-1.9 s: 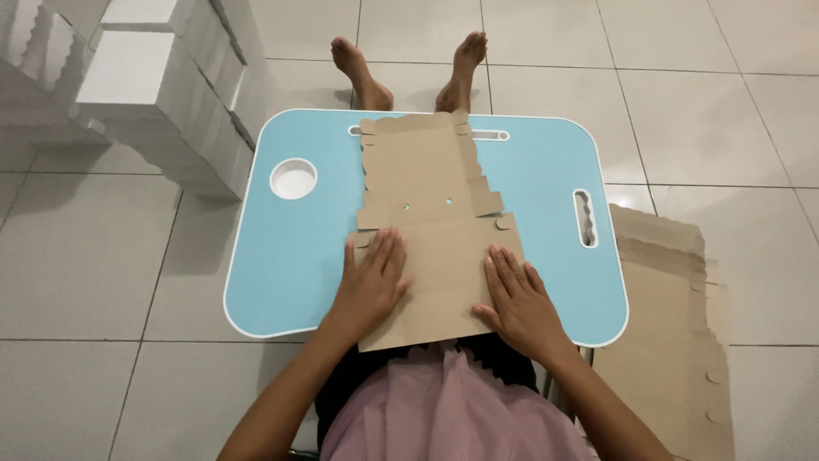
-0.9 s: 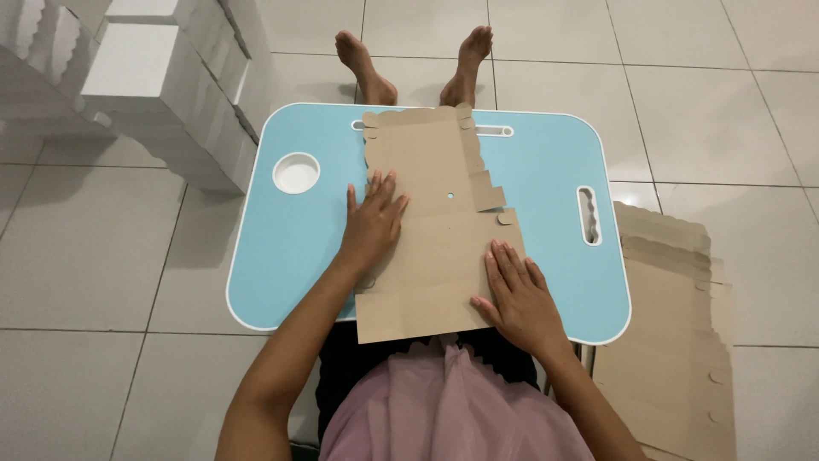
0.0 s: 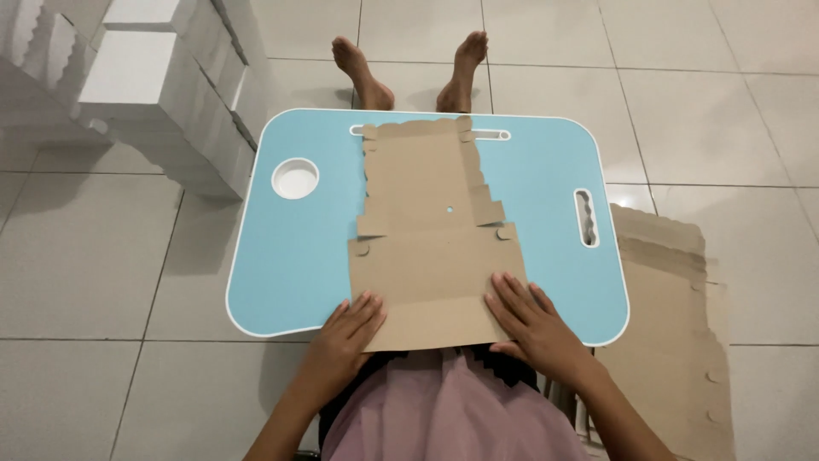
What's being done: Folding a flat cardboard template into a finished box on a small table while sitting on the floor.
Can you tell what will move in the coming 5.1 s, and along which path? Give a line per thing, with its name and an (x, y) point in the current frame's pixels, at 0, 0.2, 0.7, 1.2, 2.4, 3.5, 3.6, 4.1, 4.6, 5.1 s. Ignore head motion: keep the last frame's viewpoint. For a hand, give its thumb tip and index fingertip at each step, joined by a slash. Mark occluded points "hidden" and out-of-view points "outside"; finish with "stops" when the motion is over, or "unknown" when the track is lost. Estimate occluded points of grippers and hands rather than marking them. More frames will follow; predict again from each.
brown and white cardboard box template: (427, 228) (428, 231) (443, 217) (446, 221) (455, 232) (447, 227) stops
left hand: (368, 351)/(384, 309) (376, 314)/(378, 306) (454, 326)/(441, 265) (442, 334)/(427, 262) (387, 221)/(373, 190) (461, 267)/(456, 225) (461, 266)/(456, 224) (445, 219)/(432, 185) (441, 214)/(422, 180) (428, 206)/(415, 172)
right hand: (489, 349)/(488, 293) (514, 309)/(501, 296) (449, 301)/(448, 264) (436, 336)/(448, 267) (519, 218)/(524, 192) (438, 162)/(452, 164) (438, 172)/(453, 176) (439, 198)/(432, 186) (465, 199)/(477, 174) (451, 190)/(469, 164)

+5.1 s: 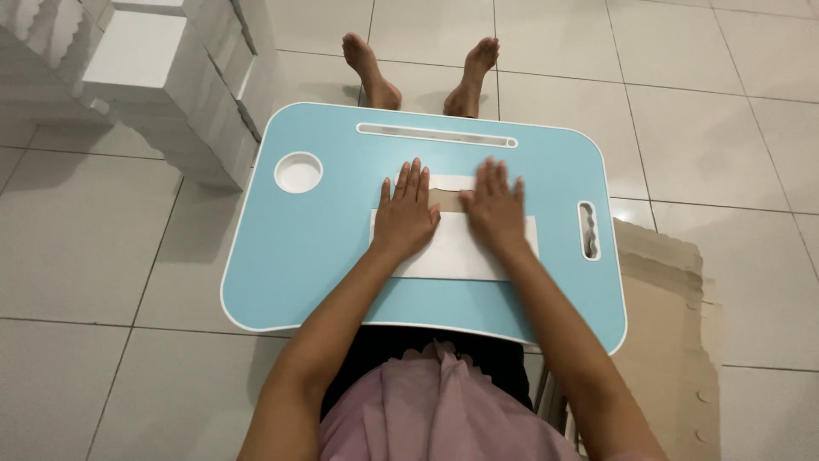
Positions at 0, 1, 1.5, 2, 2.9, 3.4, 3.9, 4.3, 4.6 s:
brown and white cardboard box template: (452, 232) (452, 231) (451, 233) (451, 229) (449, 226) (452, 209) (449, 222) (446, 222) (442, 210)
left hand: (436, 206)/(425, 172) (443, 210)/(436, 176) (415, 208)/(405, 175) (424, 247)/(424, 212) (409, 268)/(417, 205) (402, 242)/(399, 244) (434, 310)/(435, 269) (393, 298)/(390, 257) (392, 296)/(393, 240)
right hand: (460, 192)/(480, 168) (449, 203)/(460, 176) (468, 243)/(471, 211) (489, 239)/(493, 206) (491, 248)/(491, 207) (533, 254)/(528, 256) (448, 315)/(446, 279) (503, 302)/(512, 260) (507, 284)/(509, 236)

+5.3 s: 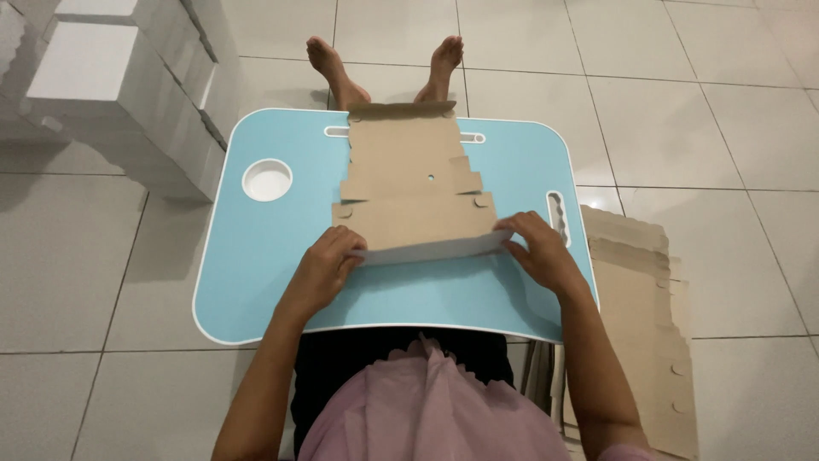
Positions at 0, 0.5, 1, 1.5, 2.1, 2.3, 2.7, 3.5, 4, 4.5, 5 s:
brown and white cardboard box template: (411, 192) (422, 192) (423, 190) (420, 193) (407, 198) (408, 199) (421, 197) (420, 223) stops
left hand: (362, 259)/(364, 255) (382, 275)/(404, 269) (452, 336)/(444, 266) (434, 338)/(448, 267) (338, 229)/(332, 190) (341, 219)/(339, 187) (408, 207)/(399, 175) (425, 227)/(423, 194) (426, 228)/(424, 196) (425, 228)/(423, 195) (346, 151)/(337, 127)
right hand: (505, 243)/(495, 229) (469, 285)/(472, 252) (513, 246)/(504, 226) (488, 195)/(486, 167) (425, 211)/(447, 177) (425, 209)/(446, 178) (425, 209)/(446, 178) (425, 153)/(428, 130) (467, 134)/(465, 116) (418, 153)/(438, 123) (417, 155)/(438, 125)

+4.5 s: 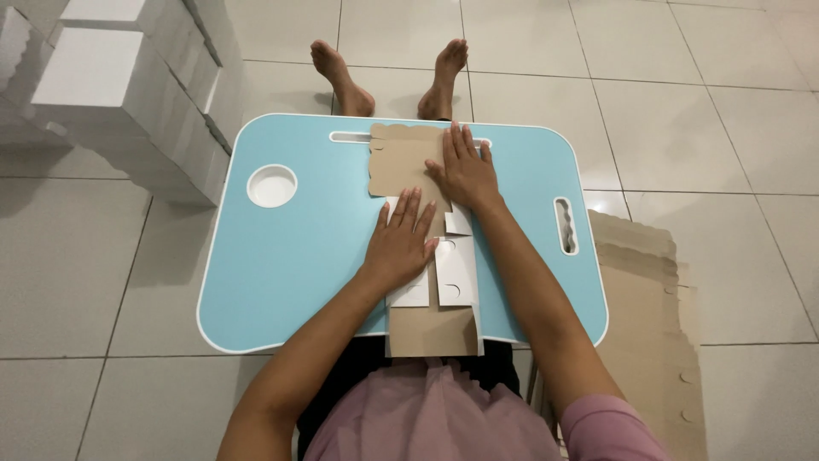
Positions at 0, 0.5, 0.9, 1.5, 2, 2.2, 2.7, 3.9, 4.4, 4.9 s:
left hand: (434, 239)/(432, 205) (354, 160)/(344, 136) (407, 159)/(404, 130) (421, 162)/(408, 132) (423, 159)/(403, 130) (423, 157)/(403, 129) (421, 157)/(402, 130) (396, 252)/(393, 223) (401, 262)/(389, 232) (400, 260)/(388, 227)
right hand: (426, 162)/(446, 132) (426, 164)/(447, 134) (426, 161)/(447, 133) (423, 156)/(447, 133) (425, 160)/(447, 135) (443, 182)/(452, 159) (449, 252)/(458, 218) (444, 258)/(460, 223) (438, 241)/(455, 211) (454, 325)/(463, 282)

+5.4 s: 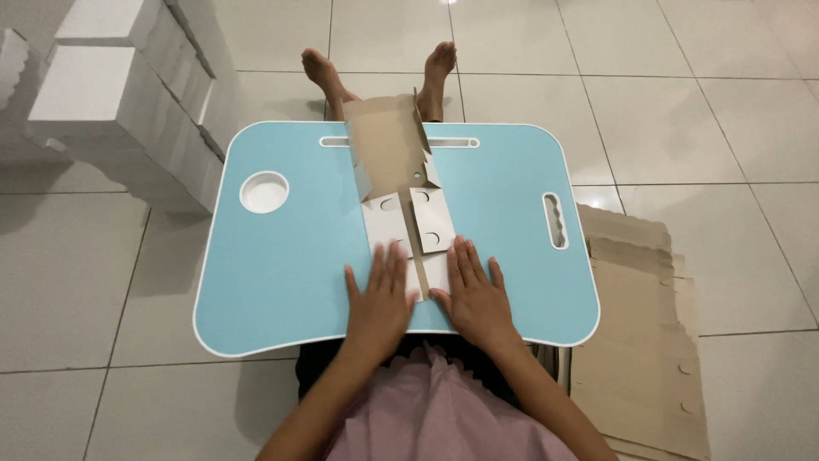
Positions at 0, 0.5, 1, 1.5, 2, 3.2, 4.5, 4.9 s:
brown and white cardboard box template: (402, 192) (413, 212) (402, 207) (402, 207) (396, 206) (389, 201) (417, 197) (416, 200)
left hand: (416, 294)/(399, 251) (403, 328)/(394, 289) (389, 309)/(396, 277) (380, 266)/(372, 267) (380, 247)/(379, 233) (425, 266)/(424, 242) (402, 262)/(392, 234) (408, 260)/(396, 232)
right hand: (435, 292)/(455, 249) (433, 331)/(449, 289) (443, 304)/(444, 287) (444, 257)/(457, 260) (450, 228)/(467, 256) (430, 251)/(435, 248) (435, 274)/(436, 262) (441, 275)/(433, 253)

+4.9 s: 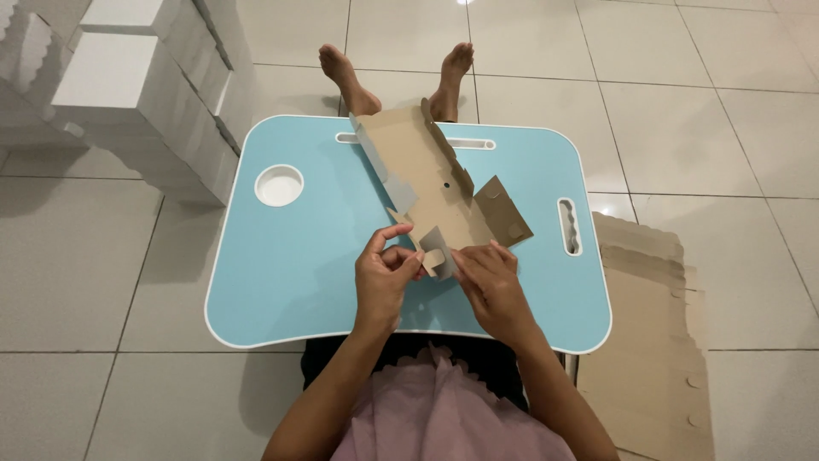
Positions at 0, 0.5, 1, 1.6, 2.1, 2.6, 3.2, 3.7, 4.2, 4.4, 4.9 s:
brown and white cardboard box template: (433, 196) (430, 197) (414, 202) (416, 195) (421, 183) (420, 179) (439, 176) stops
left hand: (422, 256)/(410, 228) (421, 252)/(408, 226) (378, 228)/(374, 199) (449, 165)/(444, 157) (449, 179)/(461, 166) (460, 192)/(465, 179) (368, 173)/(360, 166) (396, 199)/(386, 182) (390, 190)/(383, 176) stops
right hand: (454, 273)/(447, 250) (442, 270)/(434, 249) (453, 240)/(447, 231) (469, 191)/(468, 213) (484, 184)/(479, 195) (471, 181)/(471, 193) (498, 170)/(509, 170) (405, 187)/(404, 185) (410, 188)/(407, 181) (406, 190)/(399, 181) (406, 197)/(397, 184)

